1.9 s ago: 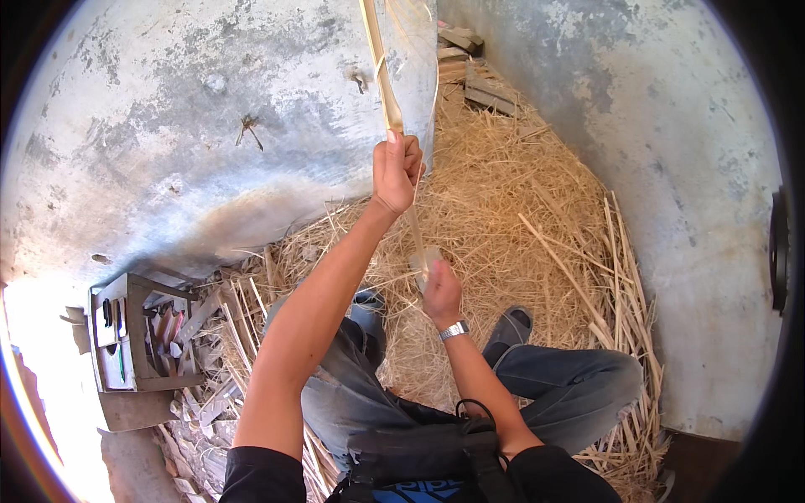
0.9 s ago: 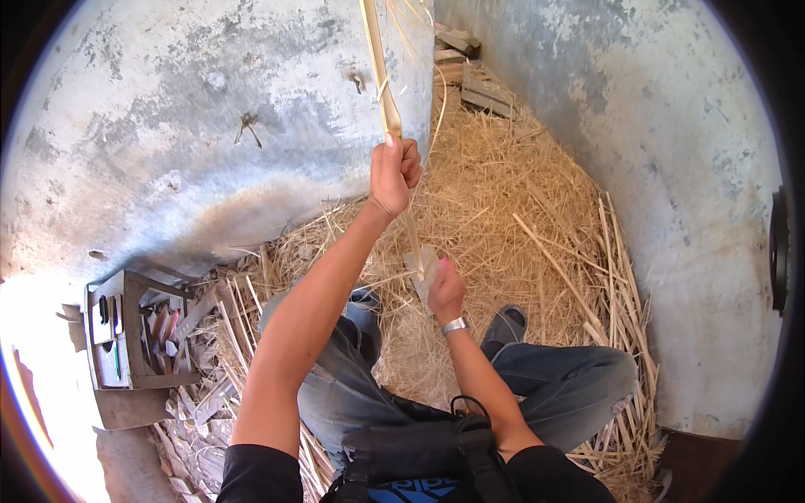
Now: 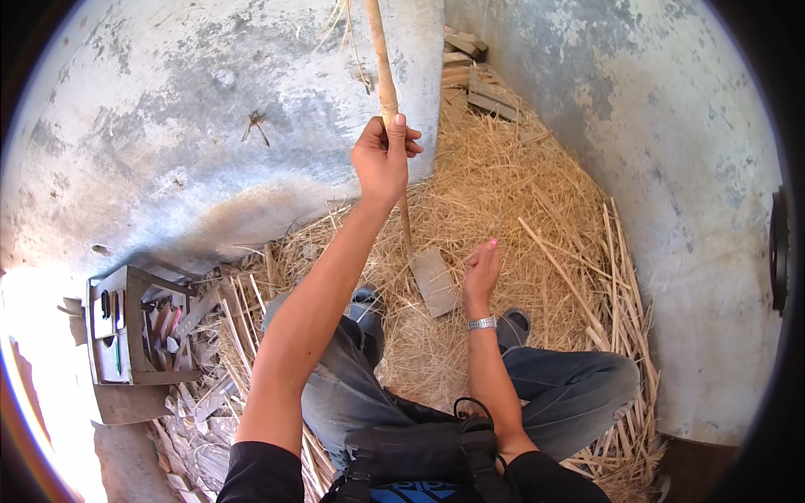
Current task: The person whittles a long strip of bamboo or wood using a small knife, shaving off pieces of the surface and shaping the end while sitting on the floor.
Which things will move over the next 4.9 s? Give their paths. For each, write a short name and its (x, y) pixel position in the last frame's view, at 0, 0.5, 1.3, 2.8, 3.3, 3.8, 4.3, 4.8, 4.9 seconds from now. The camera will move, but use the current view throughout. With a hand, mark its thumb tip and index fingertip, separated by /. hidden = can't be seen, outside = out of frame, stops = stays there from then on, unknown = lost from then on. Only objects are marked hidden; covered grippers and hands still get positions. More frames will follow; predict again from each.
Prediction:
long bamboo strip: (396, 157) (329, 136) (420, 177) (408, 187) (409, 185) (408, 175) (421, 158) (399, 179) (387, 183)
small pink-handled knife: (492, 241) (497, 235) (462, 242) (433, 267) (450, 264) (470, 267) (639, 122) (615, 126) (605, 136)
left hand: (399, 116)/(407, 131) (289, 107)/(294, 94) (414, 140)/(427, 157) (409, 147)/(411, 168) (409, 139)/(414, 162) (402, 135)/(417, 154) (454, 143)/(447, 115) (438, 171)/(438, 139) (426, 173)/(424, 145)
right hand: (490, 244)/(475, 252) (486, 239)/(478, 248) (463, 246)/(454, 265) (431, 267)/(426, 276) (447, 261)/(432, 275) (473, 260)/(457, 276) (589, 115)/(591, 108) (578, 131)/(564, 141) (571, 141)/(562, 151)

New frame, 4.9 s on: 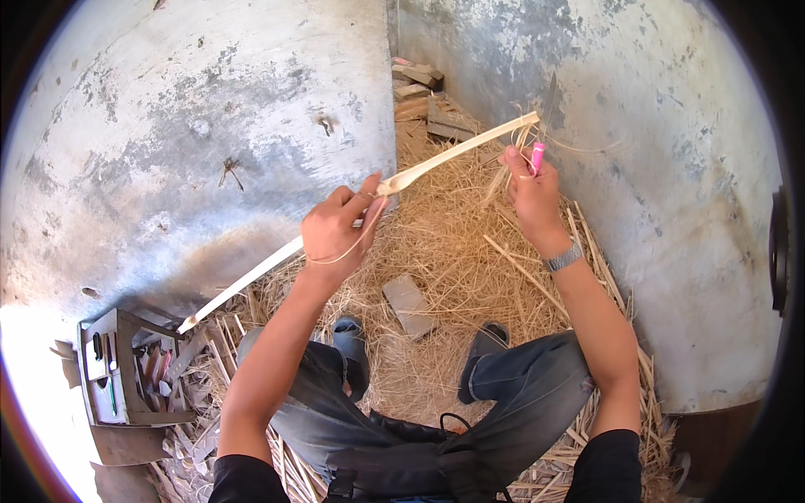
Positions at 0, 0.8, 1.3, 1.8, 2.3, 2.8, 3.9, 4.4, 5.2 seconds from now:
long bamboo strip: (346, 214) (303, 238) (335, 255) (321, 254) (345, 265) (338, 258) (363, 255) (329, 288) (351, 225)
small pink-handled knife: (540, 142) (537, 156) (409, 226) (568, 156) (422, 250) (527, 180) (519, 209) (505, 187) (568, 164)
left hand: (379, 202)/(374, 177) (348, 221)/(337, 207) (372, 233)/(361, 230) (355, 230)/(343, 238) (384, 244)/(365, 255) (377, 238)/(355, 250) (404, 244)/(390, 234) (425, 273)/(412, 267) (385, 192)/(382, 185)
right hand: (508, 153)/(502, 164) (531, 171)/(536, 162) (421, 235)/(434, 239) (557, 164)/(554, 171) (426, 253)/(449, 261) (520, 184)/(533, 210) (484, 212)/(491, 190) (492, 193)/(492, 197) (561, 172)/(550, 185)

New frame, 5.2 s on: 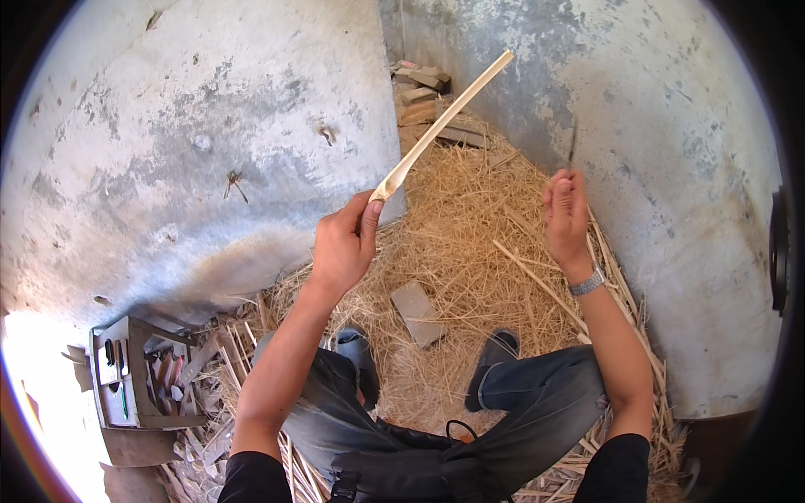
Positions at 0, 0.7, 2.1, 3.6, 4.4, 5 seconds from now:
long bamboo strip: (346, 239) (368, 260) (373, 276) (420, 249) (454, 398) (444, 367)
small pink-handled knife: (570, 167) (530, 153) (455, 215) (557, 160) (597, 326) (557, 297)
left hand: (379, 204)/(377, 197) (405, 238)/(403, 251) (406, 241)/(417, 262) (382, 281)/(385, 278) (369, 428)/(368, 419) (379, 407)/(377, 398)
right hand: (562, 177)/(552, 190) (534, 164)/(531, 178) (459, 222)/(453, 244) (529, 158)/(540, 188) (578, 322)/(573, 343) (562, 304)/(547, 315)

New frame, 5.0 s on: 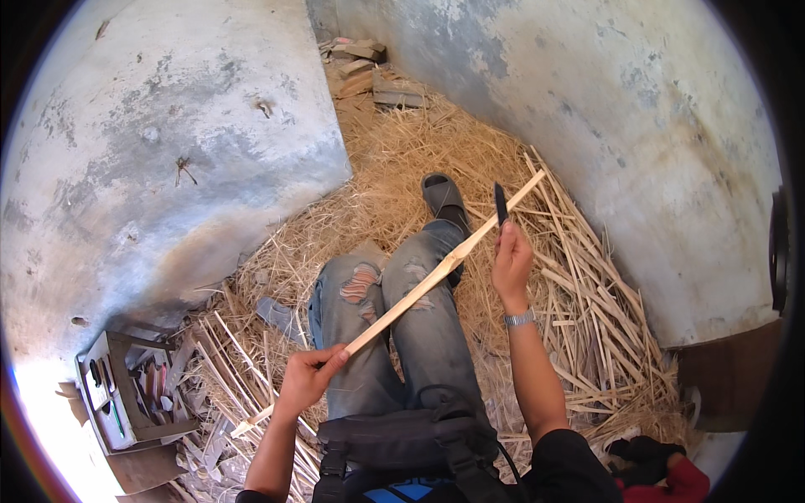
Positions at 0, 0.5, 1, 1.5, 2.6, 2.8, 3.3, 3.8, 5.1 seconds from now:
long bamboo strip: (402, 306) (396, 305) (394, 309) (391, 310) (379, 302) (379, 307) (382, 304) (380, 300) (387, 309)
small pink-handled knife: (503, 220) (474, 235) (474, 240) (473, 242) (440, 226) (438, 230) (445, 235) (439, 228) (428, 262)
left hand: (345, 355)/(343, 349) (344, 350)/(349, 355) (343, 347)/(350, 358) (341, 349)/(349, 359) (345, 351)/(346, 353) (345, 352)/(352, 360) (341, 348)/(355, 359) (342, 341)/(358, 353) (404, 308)/(393, 279)
right hand: (509, 226)/(498, 240) (480, 244)/(472, 265) (484, 238)/(484, 269) (480, 236)/(484, 271) (448, 227)/(447, 244) (447, 234)/(449, 258) (454, 231)/(465, 263) (448, 227)/(454, 263) (433, 260)/(431, 279)

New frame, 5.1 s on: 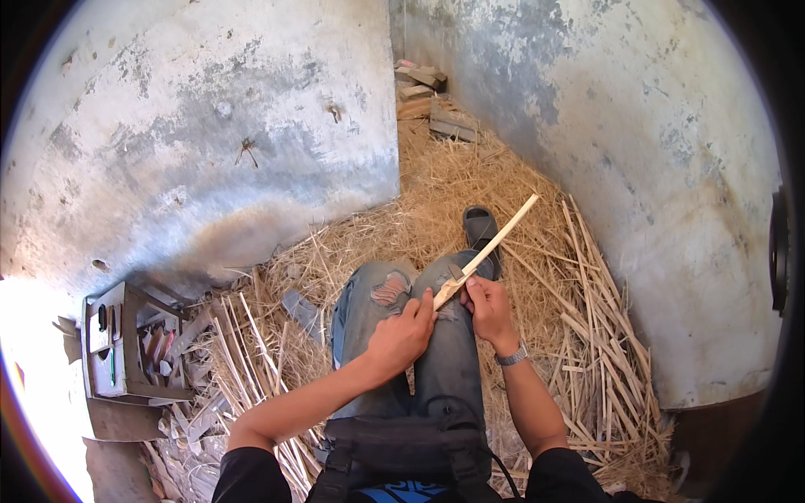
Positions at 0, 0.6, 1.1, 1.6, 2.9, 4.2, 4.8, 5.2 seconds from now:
long bamboo strip: (419, 318) (420, 323) (435, 310) (430, 311) (386, 284) (405, 221) (398, 221) (393, 219)
small pink-handled knife: (464, 282) (465, 282) (477, 268) (471, 273) (499, 271) (459, 224) (447, 222) (452, 222)
left hand: (434, 320)/(429, 292) (438, 312)/(437, 297) (453, 294)/(443, 308) (448, 299)/(442, 310) (403, 285)/(404, 256) (465, 142)/(458, 162) (446, 130)/(442, 163) (445, 125)/(439, 142)
right hand: (470, 280)/(464, 298) (468, 265)/(472, 301) (487, 247)/(491, 284) (477, 244)/(484, 286) (466, 254)/(467, 251) (421, 209)/(419, 207) (417, 203)/(413, 204) (416, 205)/(419, 192)

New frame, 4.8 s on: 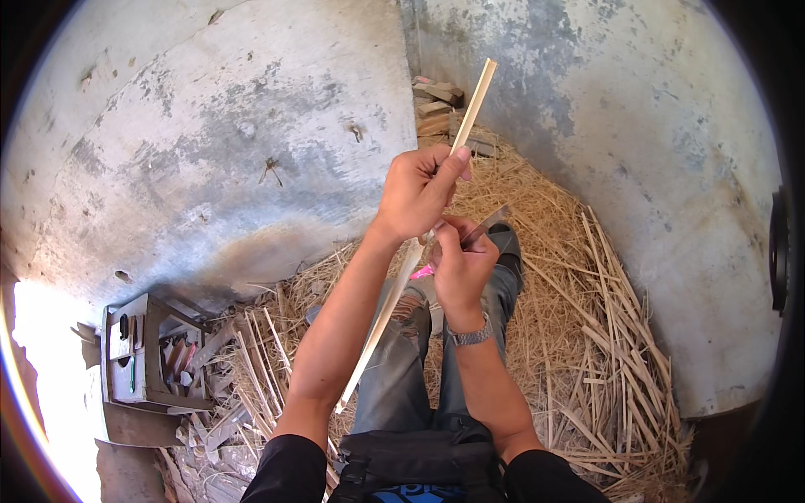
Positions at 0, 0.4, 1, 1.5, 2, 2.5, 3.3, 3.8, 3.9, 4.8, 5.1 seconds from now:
long bamboo strip: (421, 239) (416, 237) (330, 152) (522, 238) (497, 279) (488, 302) (492, 302) (498, 301) (495, 300) (502, 294) (501, 290)
small pink-handled knife: (468, 239) (473, 239) (460, 254) (529, 260) (556, 275) (575, 236) (544, 259) (568, 251) (534, 266) (516, 288) (508, 294)
left hand: (465, 151)/(462, 182) (463, 146)/(459, 162) (145, 152)/(180, 125) (413, 336)/(404, 305) (397, 380)/(400, 349) (365, 393)/(370, 367) (382, 403)/(389, 375) (389, 402)/(391, 376) (391, 399)/(393, 374) (401, 394)/(404, 367) (411, 393)/(410, 371)
right hand: (439, 222)/(436, 222) (439, 223)/(441, 211) (455, 218)/(436, 215) (504, 245)/(500, 246) (554, 279)/(555, 260) (576, 235)/(578, 216) (549, 260)/(549, 240) (561, 259)/(563, 239) (535, 267)/(533, 245) (522, 284)/(518, 268) (511, 299)/(502, 282)

